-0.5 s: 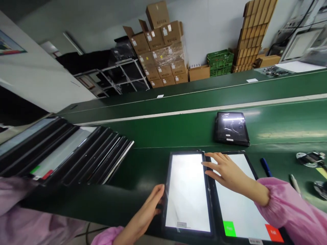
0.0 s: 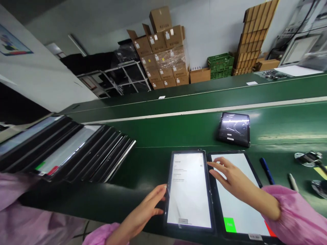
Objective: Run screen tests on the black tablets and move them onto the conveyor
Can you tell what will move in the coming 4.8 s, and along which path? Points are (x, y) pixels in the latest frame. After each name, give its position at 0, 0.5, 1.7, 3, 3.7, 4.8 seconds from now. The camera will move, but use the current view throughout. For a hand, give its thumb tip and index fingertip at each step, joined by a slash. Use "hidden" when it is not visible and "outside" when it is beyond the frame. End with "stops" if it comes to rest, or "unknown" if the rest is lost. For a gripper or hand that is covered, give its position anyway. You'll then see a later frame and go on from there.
black tablet with lit settings screen: (189, 191) (187, 188) (242, 125) (278, 125) stops
clear protective screen film: hidden hidden (240, 194) (221, 208) (220, 138) (232, 154)
clear protective screen film: hidden hidden (186, 183) (186, 183) (178, 187) (174, 210)
left hand: (166, 187)/(169, 187) (166, 179)/(169, 185) (225, 232)/outside (198, 188)/(207, 194) (198, 151)/(194, 152) outside
right hand: (210, 173)/(203, 167) (205, 190)/(198, 181) (244, 143)/(253, 125) outside (235, 130)/(237, 131) (255, 159)/(260, 162)

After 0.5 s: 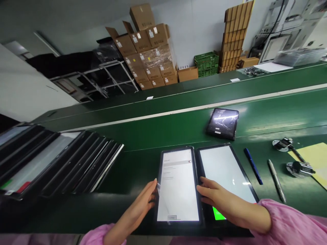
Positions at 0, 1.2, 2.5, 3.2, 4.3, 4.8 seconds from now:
black tablet with lit settings screen: (178, 186) (227, 120) (254, 117) (254, 117) (254, 117) hidden
clear protective screen film: hidden (229, 184) (211, 200) (208, 134) (220, 148) (234, 180)
clear protective screen film: hidden (177, 181) (177, 181) (171, 186) (168, 209) (177, 199)
left hand: (157, 180)/(162, 186) (216, 222)/(215, 239) (187, 184)/(196, 188) (187, 149)/(185, 150) outside unknown
right hand: (195, 185)/(190, 178) (230, 137)/(238, 119) (271, 236)/(250, 244) (221, 125)/(223, 126) (238, 150)/(242, 153) (223, 211)/(218, 224)

